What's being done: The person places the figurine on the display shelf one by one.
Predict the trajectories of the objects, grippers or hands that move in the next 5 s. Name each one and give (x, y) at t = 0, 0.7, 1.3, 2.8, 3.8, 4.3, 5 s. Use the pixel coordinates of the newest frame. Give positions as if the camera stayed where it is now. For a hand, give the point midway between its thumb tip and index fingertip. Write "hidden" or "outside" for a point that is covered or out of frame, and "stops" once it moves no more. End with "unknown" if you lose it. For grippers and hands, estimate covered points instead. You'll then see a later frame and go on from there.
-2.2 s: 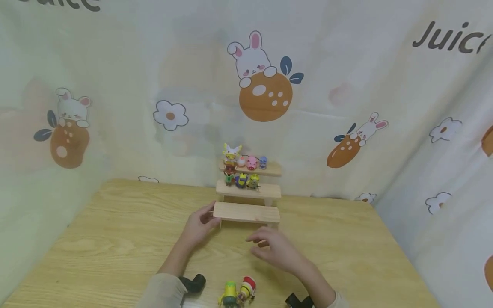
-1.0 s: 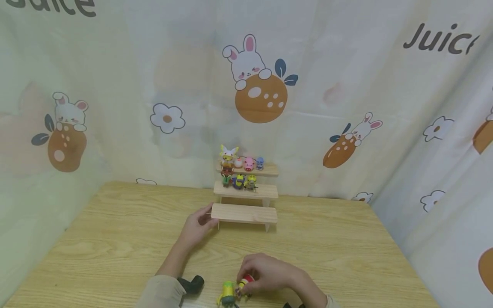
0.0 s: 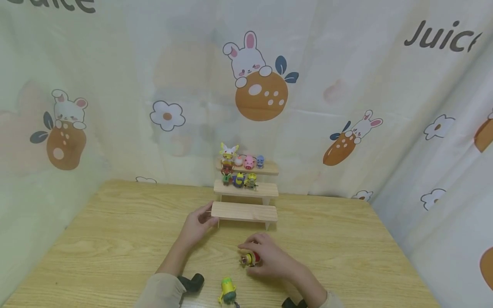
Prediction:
yellow figurine with red hat: (250, 258) (258, 245) (257, 244) (254, 246) (271, 211) (270, 185) (265, 182)
right hand: (251, 255) (263, 240) (264, 244) (260, 240) (279, 206) (278, 181) (274, 176)

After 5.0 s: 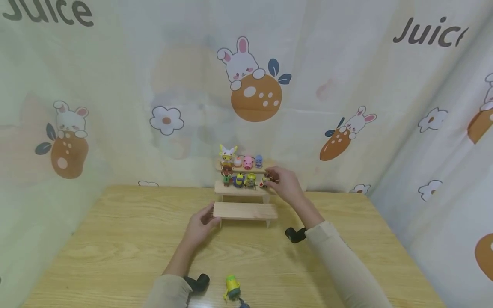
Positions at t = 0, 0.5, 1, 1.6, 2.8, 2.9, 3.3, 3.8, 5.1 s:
dark purple and white figurine: (244, 305) (244, 305) (244, 305) (244, 305) outside outside outside (258, 284) (243, 246)
right hand: (272, 175) (270, 175) (270, 174) (277, 169) (249, 307) outside outside (265, 285) (250, 241)

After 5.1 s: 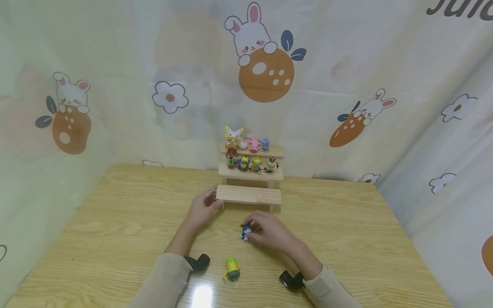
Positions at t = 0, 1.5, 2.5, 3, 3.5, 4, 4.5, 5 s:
dark purple and white figurine: (246, 232) (248, 229) (238, 194) (230, 188) stops
right hand: (254, 228) (254, 224) (245, 190) (239, 181) (234, 181) (234, 181) (235, 181) (242, 188)

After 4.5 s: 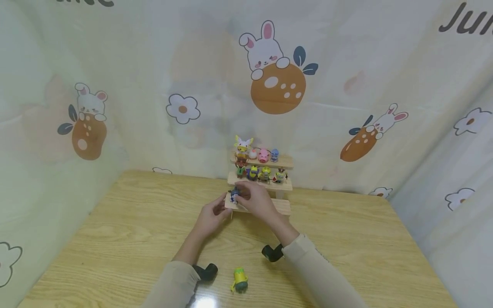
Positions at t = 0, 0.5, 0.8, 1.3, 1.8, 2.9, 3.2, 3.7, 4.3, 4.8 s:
yellow and green minion figurine: (240, 281) (240, 281) (240, 281) (238, 276) (237, 278) (238, 261) (248, 251) (253, 241) (253, 239) (256, 237)
right hand: (244, 190) (251, 197) (248, 234) (237, 273) (240, 280) (244, 261) (251, 248) (259, 236) (258, 238) (262, 236)

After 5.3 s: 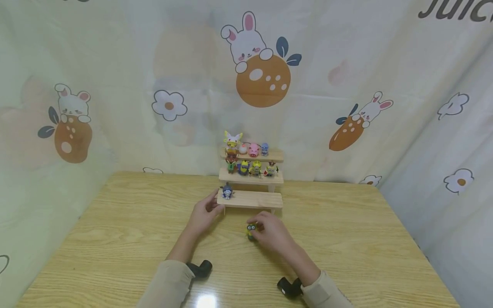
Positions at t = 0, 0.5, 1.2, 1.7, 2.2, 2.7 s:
yellow and green minion figurine: (252, 231) (252, 229) (243, 193) stops
right hand: (257, 226) (258, 223) (251, 187) stops

